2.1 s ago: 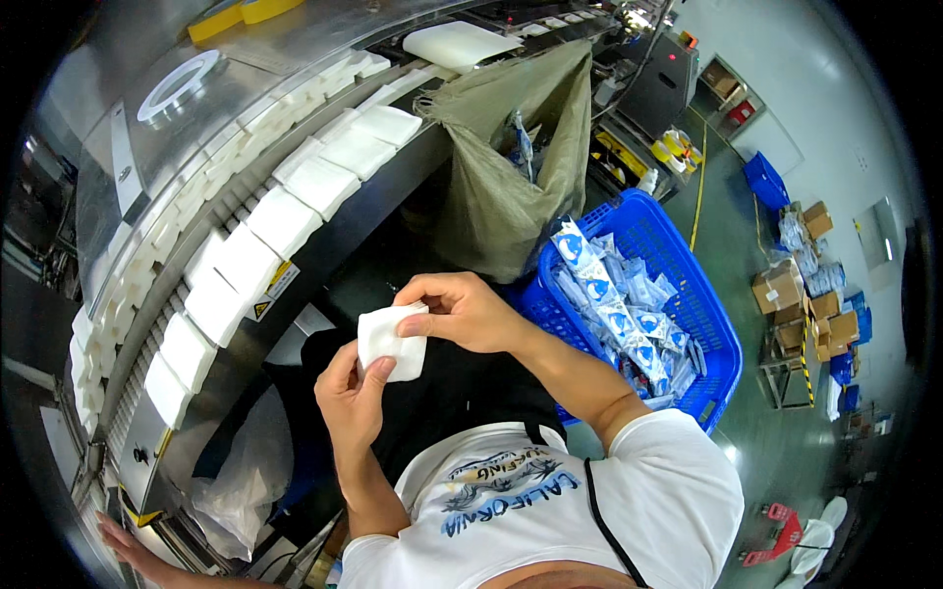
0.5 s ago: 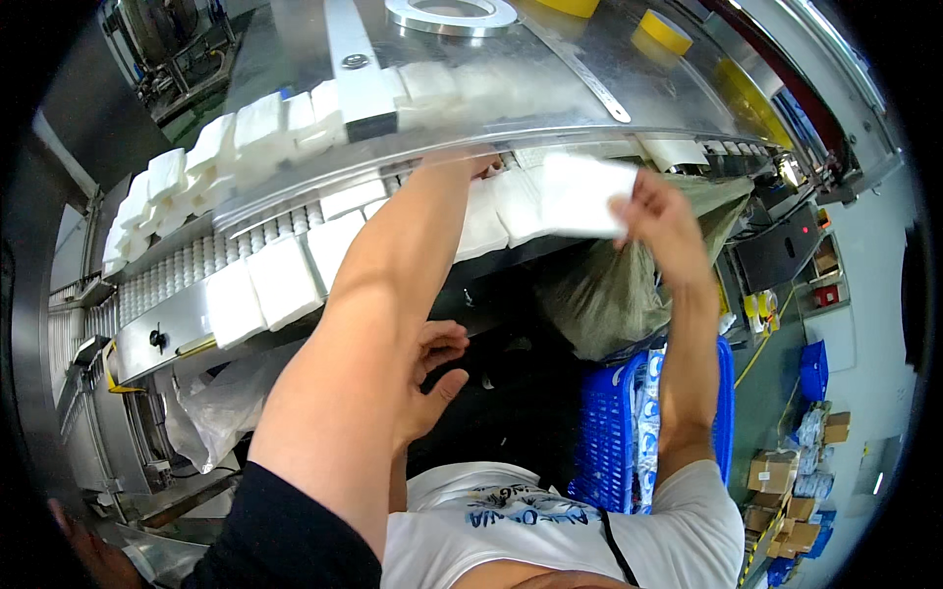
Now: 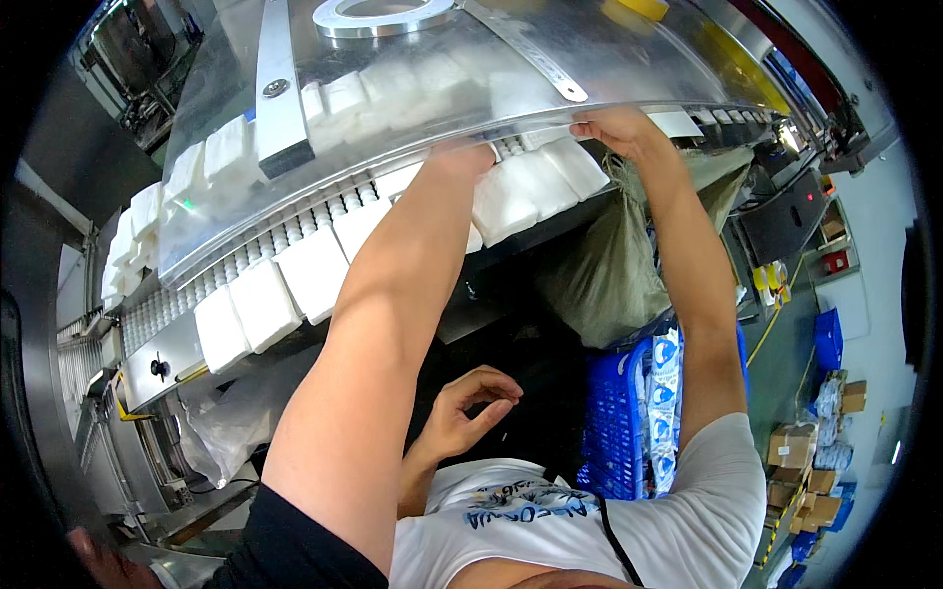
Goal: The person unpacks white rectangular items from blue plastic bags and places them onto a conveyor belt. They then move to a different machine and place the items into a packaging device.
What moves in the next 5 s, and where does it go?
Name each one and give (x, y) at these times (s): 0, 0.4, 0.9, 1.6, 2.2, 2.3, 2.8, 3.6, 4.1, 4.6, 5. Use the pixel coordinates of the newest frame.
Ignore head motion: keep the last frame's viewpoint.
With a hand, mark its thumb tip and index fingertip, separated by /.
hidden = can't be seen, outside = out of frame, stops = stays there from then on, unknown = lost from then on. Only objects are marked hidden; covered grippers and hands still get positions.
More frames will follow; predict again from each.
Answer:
white folded wipe stack: (548, 133) (541, 127) (534, 122) (611, 126) hidden hidden hidden hidden hidden hidden hidden
white folded wipe stack: (220, 328) (220, 328) (220, 328) (220, 328) (220, 328) (220, 328) (216, 316) (285, 201) hidden hidden hidden
white folded wipe stack: (264, 303) (264, 303) (264, 303) (264, 303) (264, 303) (264, 303) (244, 303) hidden hidden hidden hidden
white folded wipe stack: (312, 274) (312, 274) (312, 274) (312, 274) (312, 274) (312, 274) (312, 274) (312, 274) (312, 274) (313, 313) (239, 323)
white folded wipe stack: (359, 230) (359, 230) (359, 230) (359, 230) (359, 230) (359, 230) (359, 230) (359, 230) (359, 230) (362, 298) (359, 182)
left hand: (510, 406)/(515, 391) (543, 409)/(551, 395) (533, 421)/(537, 402) (584, 334)/(591, 301) (568, 409)/(560, 386) (561, 414)/(554, 389) (252, 353)/(218, 300) (256, 198)/(271, 194) (328, 278)/(294, 232) (313, 341)/(317, 291) (224, 338)/(223, 309)
right hand: (561, 103)/(560, 101) (557, 82)/(539, 79) (542, 111)/(537, 115) (621, 79)/(608, 75) (522, 117)/(534, 119) (534, 113)/(542, 110) (284, 350)/(253, 287) (485, 121)/(498, 109) (418, 290)/(389, 207) (379, 298)/(361, 272) (351, 165)/(367, 135)

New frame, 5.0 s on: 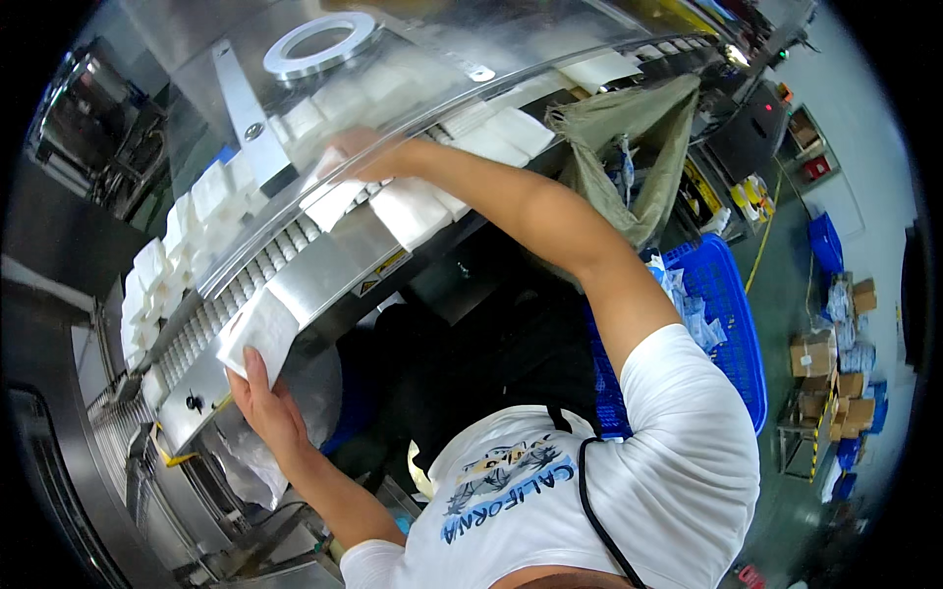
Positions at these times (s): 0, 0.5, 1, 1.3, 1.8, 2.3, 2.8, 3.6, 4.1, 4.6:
white folded wipe stack: (259, 336) (274, 313) (321, 280) (306, 286) (281, 262) (264, 245) hidden hidden hidden hidden
white folded wipe stack: (333, 193) (314, 213) (343, 157) hidden hidden hidden hidden hidden hidden hidden
white folded wipe stack: (410, 211) (410, 211) (410, 211) (340, 234) hidden hidden hidden hidden hidden hidden
left hand: (249, 351)/(243, 329) (293, 333)/(276, 287) (334, 303)/(331, 262) (319, 301)/(313, 268) (164, 315)/(159, 314) (251, 235)/(250, 251) (460, 97)/(451, 113) (668, 321)/(670, 309) (670, 435)/(694, 398) (673, 464)/(666, 456)
right hand: (323, 180)/(330, 151) (318, 189)/(324, 163) (339, 136)/(349, 132) (347, 211)/(362, 184) (409, 303)/(405, 275) (551, 329)/(554, 317) (621, 293)/(625, 285) (647, 464)/(645, 464) (702, 497)/(695, 502) (793, 439)/(788, 446)

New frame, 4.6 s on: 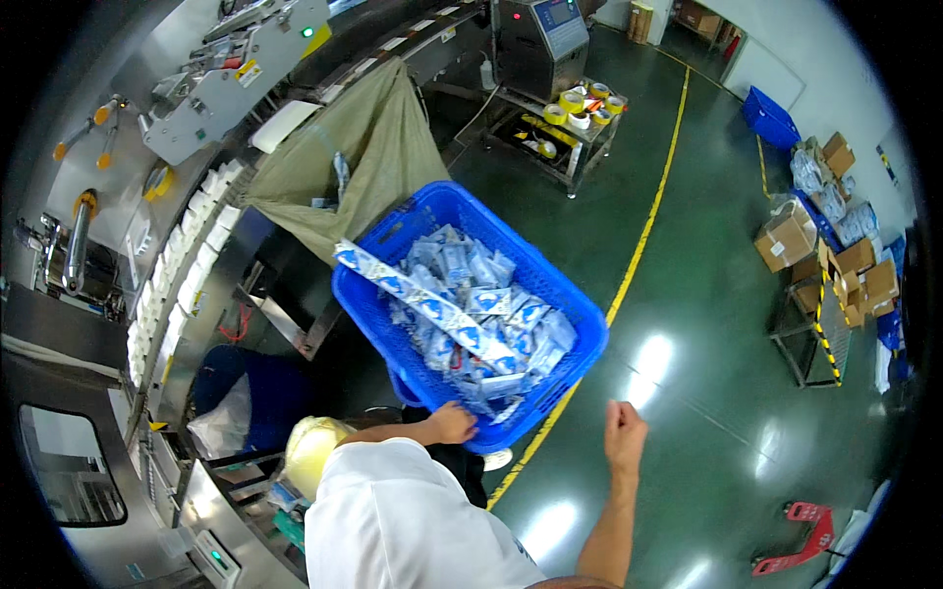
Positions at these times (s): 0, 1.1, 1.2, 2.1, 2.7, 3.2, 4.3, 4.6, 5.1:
left hand: (474, 433)/(469, 424) (681, 139)/(678, 135) (693, 124)/(689, 122) (667, 10)/(660, 6) outside outside outside outside outside
right hand: (612, 402)/(614, 413) (744, 190)/(744, 196) (736, 129)/(735, 134) (696, 55)/(698, 57) outside outside outside outside outside

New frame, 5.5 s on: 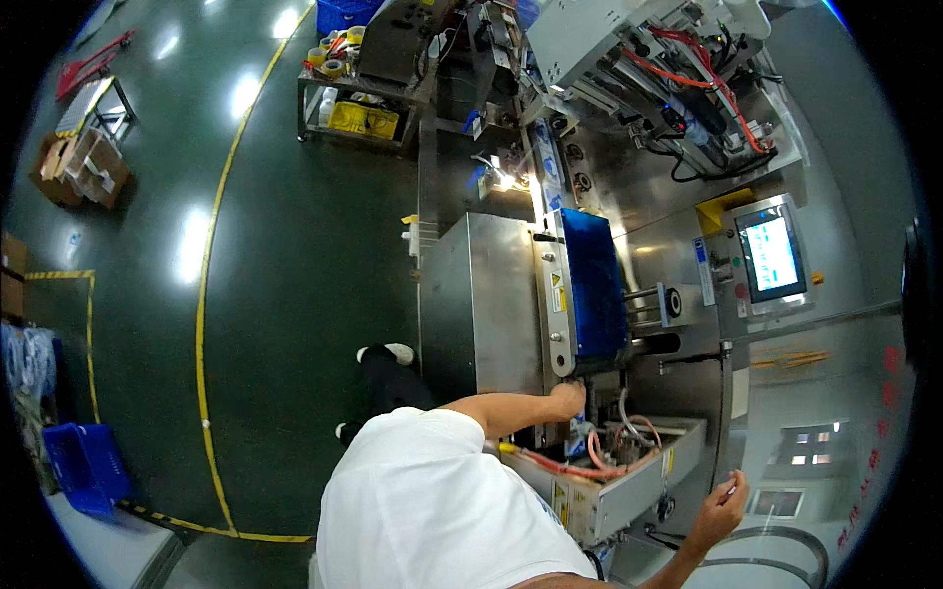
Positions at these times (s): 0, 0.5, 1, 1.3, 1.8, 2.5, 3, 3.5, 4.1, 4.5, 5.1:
left hand: (572, 412)/(576, 391) (563, 398)/(581, 367) (584, 419)/(587, 407) (585, 431)/(594, 413) (572, 428)/(580, 413) (562, 403)/(570, 390) (568, 409)/(585, 386) (570, 415)/(587, 393) (573, 410)/(584, 392) (559, 392)/(572, 377) (547, 386)/(565, 373)
right hand: (732, 484)/(737, 475) (717, 535)/(725, 526) (717, 549)/(721, 542) (723, 461)/(728, 451) (723, 453)/(727, 446) (690, 556)/(695, 551) (707, 536)/(710, 530) (702, 541)/(704, 537) (698, 549)/(702, 544) (675, 550)/(679, 546) (672, 548)/(677, 543)

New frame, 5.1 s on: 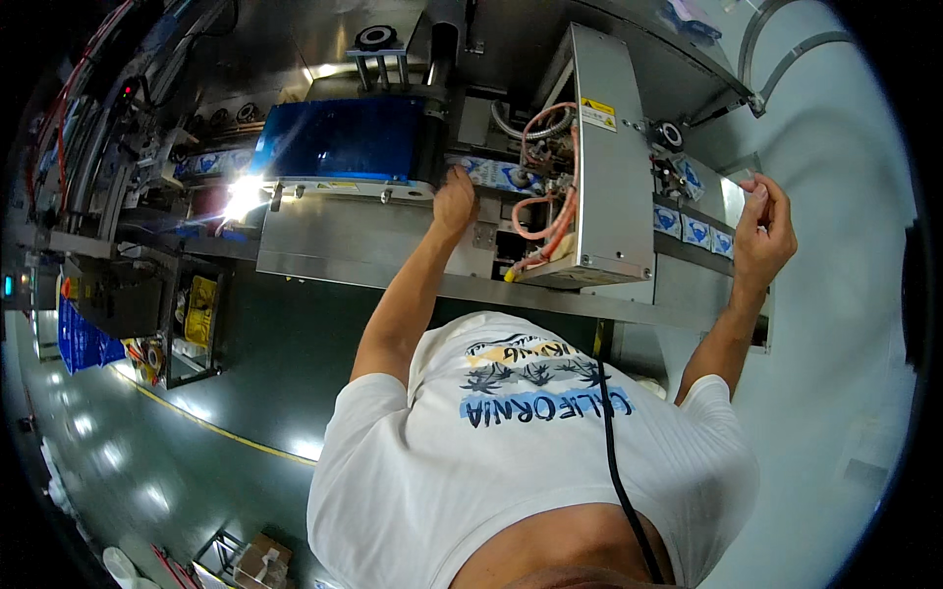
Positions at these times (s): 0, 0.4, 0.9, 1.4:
right hand: (759, 184)/(758, 172) (736, 138)/(734, 125) (646, 66)/(642, 49) (697, 113)/(696, 97)

